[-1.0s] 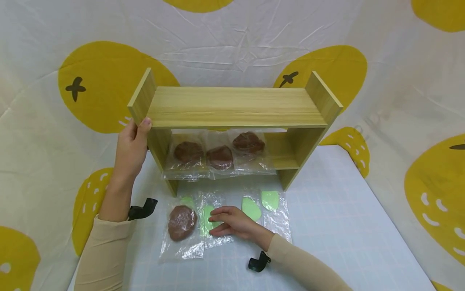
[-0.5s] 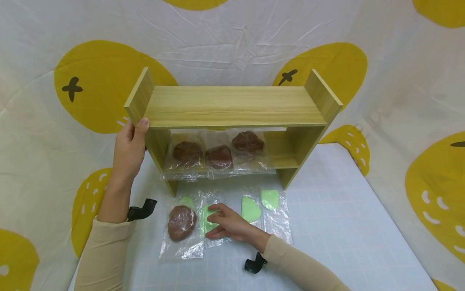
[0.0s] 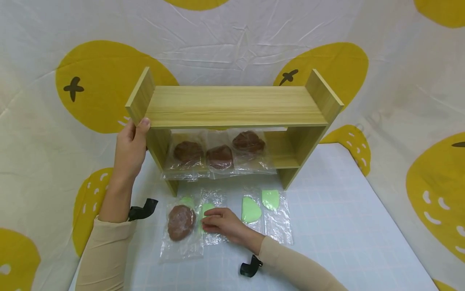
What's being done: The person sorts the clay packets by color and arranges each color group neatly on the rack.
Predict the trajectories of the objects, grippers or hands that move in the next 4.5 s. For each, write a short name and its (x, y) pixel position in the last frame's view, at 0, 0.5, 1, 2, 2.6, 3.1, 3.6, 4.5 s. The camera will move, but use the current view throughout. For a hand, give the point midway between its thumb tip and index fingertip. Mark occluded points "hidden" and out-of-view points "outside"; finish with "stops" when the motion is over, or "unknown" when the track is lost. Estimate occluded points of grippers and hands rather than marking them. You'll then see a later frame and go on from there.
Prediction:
brown clay packet: (182, 226) (177, 227) (186, 223) (195, 219) (214, 217) (234, 214) (247, 217) (272, 189)
right hand: (202, 220) (192, 224) (199, 214) (209, 221) (230, 219) (249, 217) (265, 219) (288, 190)

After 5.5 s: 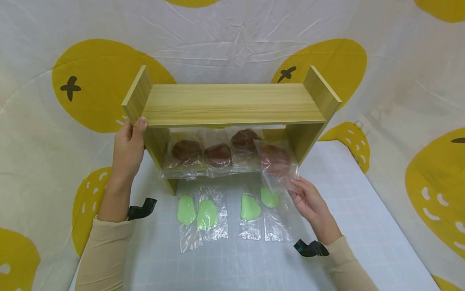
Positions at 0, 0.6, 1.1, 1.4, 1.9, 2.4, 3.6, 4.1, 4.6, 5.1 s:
brown clay packet: (276, 163) (277, 163) (278, 161) (278, 159) (277, 155) (276, 152) stops
right hand: (291, 175) (285, 186) (281, 187) (282, 180) (281, 174) (282, 173) (285, 170) (286, 182) (287, 188) (288, 200)

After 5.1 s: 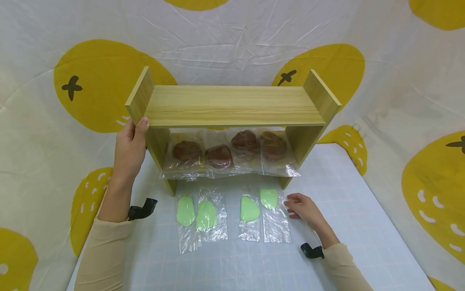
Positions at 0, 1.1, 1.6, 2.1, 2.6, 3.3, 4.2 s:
squarish green clay packet: (273, 212) (274, 211) (272, 211) (271, 210) (258, 211) (240, 216) (227, 196)
right hand: (287, 202) (285, 208) (283, 207) (281, 205) (271, 205) (250, 207) (244, 187)

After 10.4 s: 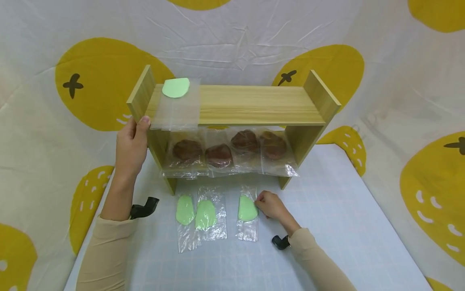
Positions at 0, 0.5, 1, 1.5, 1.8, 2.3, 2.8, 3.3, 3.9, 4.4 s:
triangular green clay packet: (248, 212) (248, 212) (248, 211) (248, 213) (246, 214) (243, 215) (242, 217) (245, 194) (244, 157) (237, 108)
right hand: (256, 205) (256, 202) (258, 201) (257, 204) (255, 204) (250, 205) (250, 206) (256, 184) (259, 146) (254, 93)

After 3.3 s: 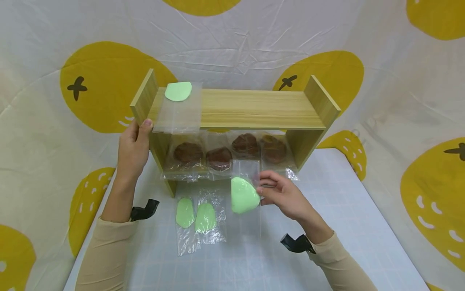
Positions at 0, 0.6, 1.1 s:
triangular green clay packet: (245, 196) (246, 160) (239, 112)
right hand: (256, 187) (259, 149) (255, 98)

